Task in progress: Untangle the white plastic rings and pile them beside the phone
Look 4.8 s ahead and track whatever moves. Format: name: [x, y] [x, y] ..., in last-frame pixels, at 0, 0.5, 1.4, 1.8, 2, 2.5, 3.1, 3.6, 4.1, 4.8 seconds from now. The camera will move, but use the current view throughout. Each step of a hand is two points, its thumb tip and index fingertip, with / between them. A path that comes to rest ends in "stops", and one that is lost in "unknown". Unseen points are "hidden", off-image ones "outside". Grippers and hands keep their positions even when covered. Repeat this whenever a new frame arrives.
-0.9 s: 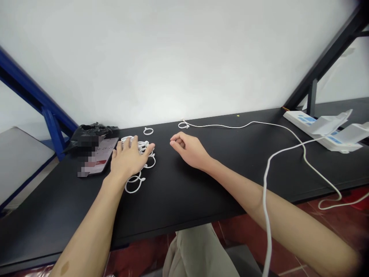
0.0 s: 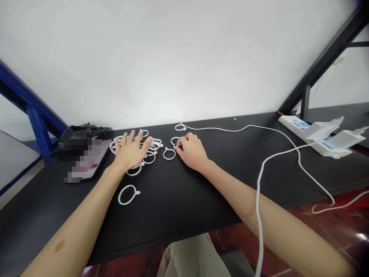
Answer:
pile of white plastic rings: [135, 150] [135, 150] [134, 149] [129, 148] [125, 149] [125, 150] [125, 150] [128, 149] [119, 151] [122, 150]
white plastic ring: [180, 128] [180, 128] [180, 128] [180, 128] [180, 128] [180, 128] [180, 128] [180, 128] [182, 135] [167, 146]
white plastic ring: [176, 142] [176, 142] [176, 142] [176, 142] [177, 138] [164, 145] [169, 148] [156, 151] [156, 151] hidden
white plastic ring: [127, 195] [127, 195] [132, 175] hidden hidden hidden hidden hidden hidden hidden
white plastic ring: [169, 155] [169, 155] [170, 155] [160, 150] [159, 151] hidden hidden hidden hidden hidden
right hand: [176, 146]/[178, 145] [180, 144]/[183, 143] [186, 142]/[187, 141] [186, 141]/[186, 142] [183, 140]/[180, 139] [173, 143]/[169, 141] [173, 141]/[173, 143] [179, 142]/[181, 140] [182, 140]/[181, 138] [173, 146]/[165, 141]

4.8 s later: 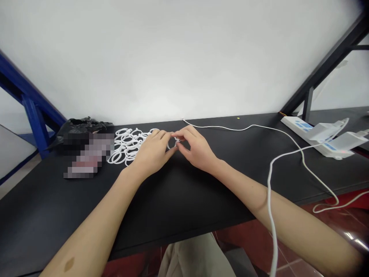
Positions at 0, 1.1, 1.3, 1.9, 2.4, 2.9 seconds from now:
white plastic ring: [172, 142] [172, 142] [166, 140] [159, 148] stops
left hand: [175, 146]/[174, 139] [176, 145]/[175, 136] [172, 142]/[170, 132] [155, 136]/[148, 133] [187, 154]/[189, 149] [189, 159]/[192, 155]
right hand: [179, 143]/[172, 138] [176, 142]/[175, 136] [178, 141]/[177, 135] [176, 146]/[175, 144] [187, 142]/[189, 138] [188, 142]/[189, 138]

